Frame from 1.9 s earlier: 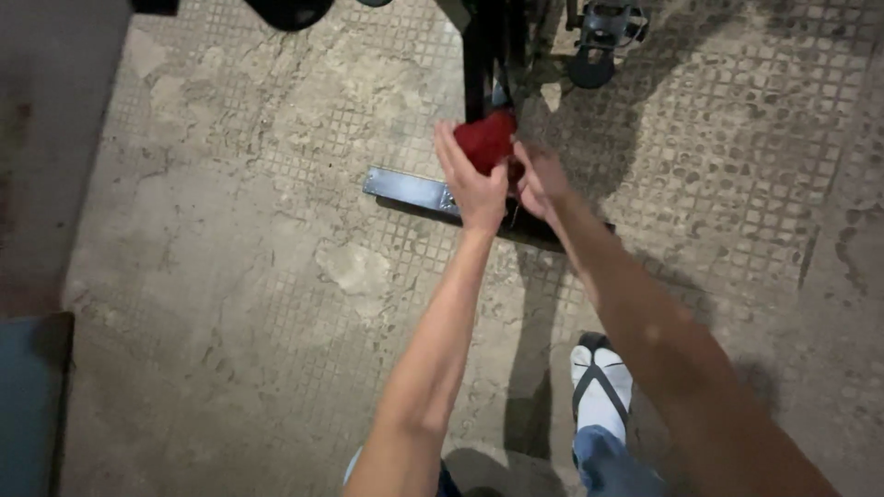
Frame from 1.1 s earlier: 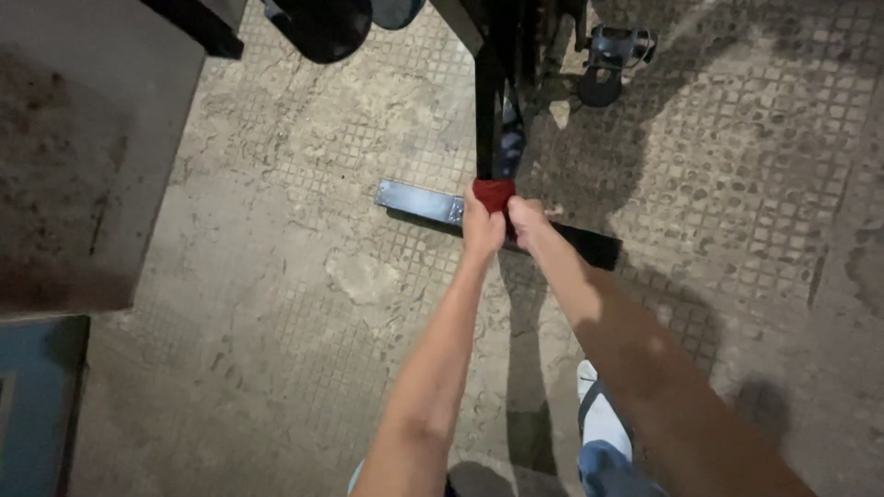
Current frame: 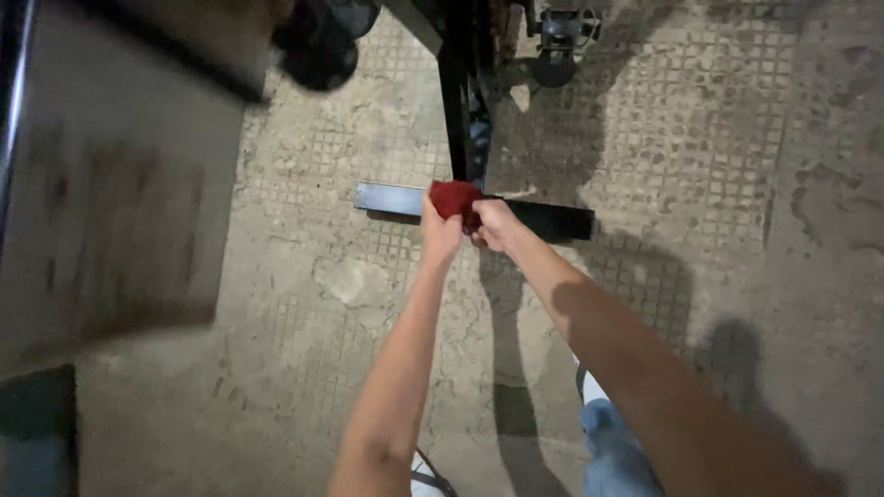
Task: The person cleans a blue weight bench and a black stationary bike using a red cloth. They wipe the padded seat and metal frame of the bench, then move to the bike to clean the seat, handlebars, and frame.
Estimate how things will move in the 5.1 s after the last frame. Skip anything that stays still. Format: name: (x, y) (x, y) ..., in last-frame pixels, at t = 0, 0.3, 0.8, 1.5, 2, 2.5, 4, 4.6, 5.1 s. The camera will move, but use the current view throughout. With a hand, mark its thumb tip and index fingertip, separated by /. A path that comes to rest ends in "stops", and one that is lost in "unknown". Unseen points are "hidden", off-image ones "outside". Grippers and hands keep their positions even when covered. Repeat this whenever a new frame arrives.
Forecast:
red cloth: (454, 200) (445, 194) (445, 204) (441, 216) (427, 224) (391, 216) (404, 215) (422, 221) (427, 225)
left hand: (454, 209)/(434, 180) (439, 209)/(429, 175) (444, 213)/(442, 192) (463, 243)/(446, 203) (446, 242)/(439, 202) (399, 231)/(387, 196) (403, 234)/(389, 201) (430, 256)/(429, 211) (455, 258)/(446, 217)
right hand: (471, 204)/(464, 212) (474, 195)/(469, 204) (468, 212)/(467, 220) (485, 245)/(478, 248) (474, 234)/(463, 244) (429, 224)/(417, 236) (421, 215)/(424, 207) (431, 235)/(440, 227) (468, 254)/(464, 254)

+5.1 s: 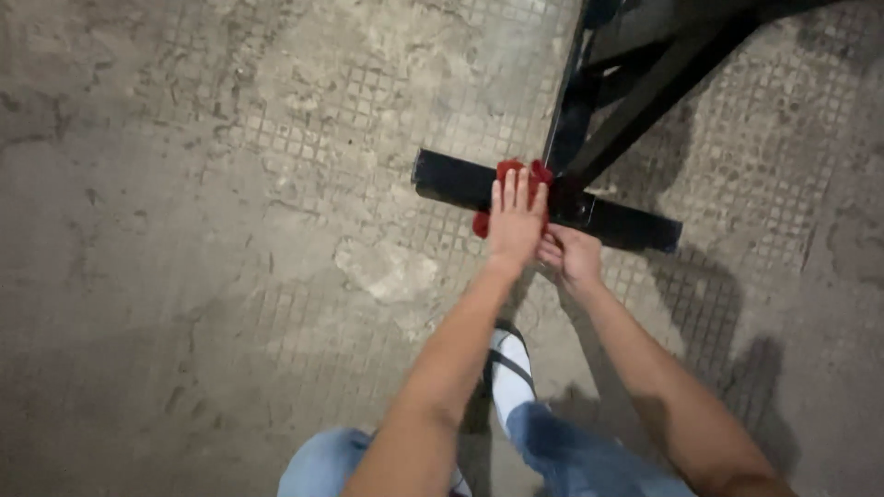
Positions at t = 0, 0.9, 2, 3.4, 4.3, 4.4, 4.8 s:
red cloth: (514, 193) (592, 148) outside hidden hidden outside outside
left hand: (546, 237)/(541, 187) (598, 166)/(579, 125) outside unknown
right hand: (553, 233)/(543, 232) (615, 181)/(601, 179) outside unknown

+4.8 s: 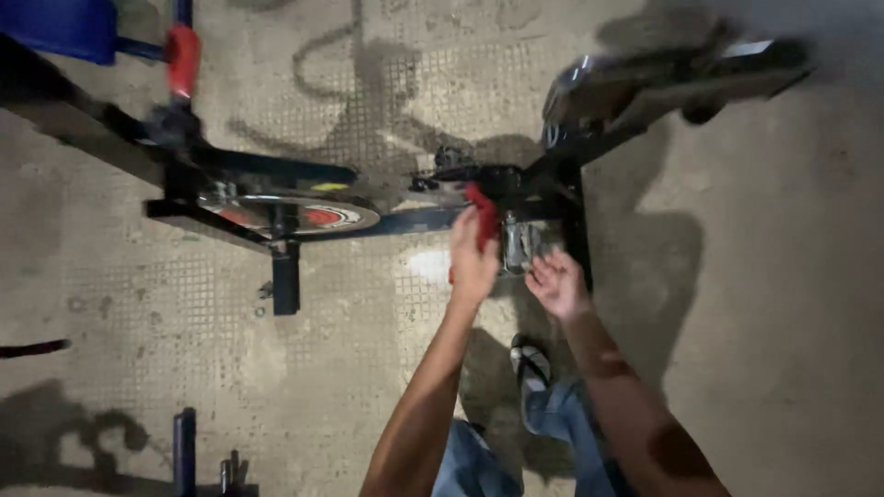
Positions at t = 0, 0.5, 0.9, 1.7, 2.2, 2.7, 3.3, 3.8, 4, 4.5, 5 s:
red cloth: (481, 221) (498, 253) (515, 252) (507, 260) (514, 262) (531, 257) (529, 259) (552, 255) (551, 258) (562, 251) (554, 257)
metal bike pedal with toe cage: (528, 244) (535, 255) (542, 257) (550, 251) (554, 253) (566, 249) (575, 247) (567, 248) (559, 249) (564, 245) (568, 251)
left hand: (491, 233)/(483, 209) (509, 256)/(502, 231) (516, 260)/(511, 236) (528, 272)/(532, 263) (533, 271)/(538, 261) (561, 275)/(571, 264) (568, 261)/(577, 251) (574, 282)/(582, 275) (585, 252)/(590, 246) (582, 270)/(588, 263) (563, 278)/(574, 273)
right hand: (558, 250)/(556, 263) (591, 251)/(588, 254) (552, 257)/(562, 254) (575, 227)/(579, 226) (579, 231)/(579, 226) (600, 235)/(584, 227) (639, 242)/(600, 224) stops

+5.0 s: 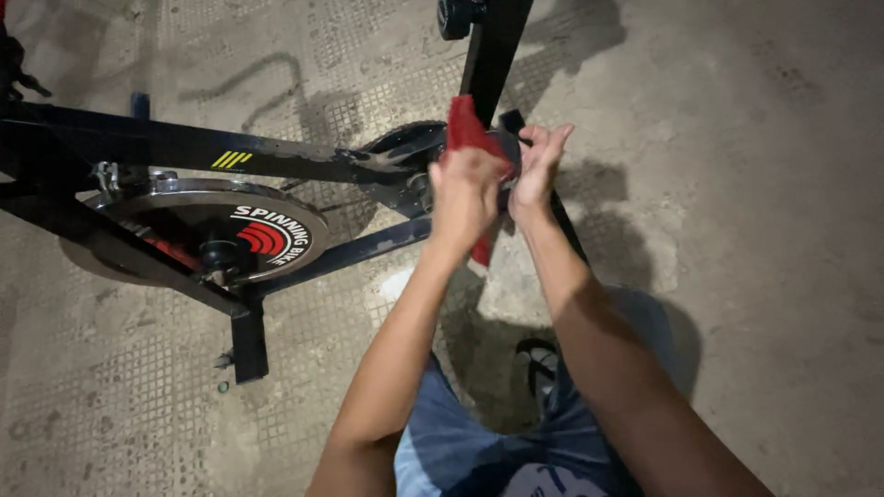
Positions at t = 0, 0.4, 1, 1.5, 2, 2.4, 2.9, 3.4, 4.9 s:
red cloth: (471, 149) (464, 167) (468, 163) (464, 163) (455, 157) (457, 163) (455, 167) (448, 171) (489, 157)
metal bike pedal with toe cage: (497, 159) (494, 160) (499, 159) (493, 154) (497, 161) (495, 156) (493, 156) (493, 158) (483, 173)
left hand: (491, 174)/(500, 163) (486, 158)/(491, 147) (473, 158)/(472, 140) (471, 150)/(472, 139) (483, 180)/(478, 169) (490, 186)/(488, 175) (472, 172)/(467, 162) (476, 183)/(470, 166) (521, 182)/(518, 153)
right hand: (573, 131)/(524, 133) (572, 127)/(526, 135) (578, 129)/(532, 141) (580, 124)/(533, 137) (582, 128)/(534, 144) (585, 126)/(536, 146) (583, 125)/(533, 138) (587, 129)/(535, 145) (591, 131)/(536, 146)

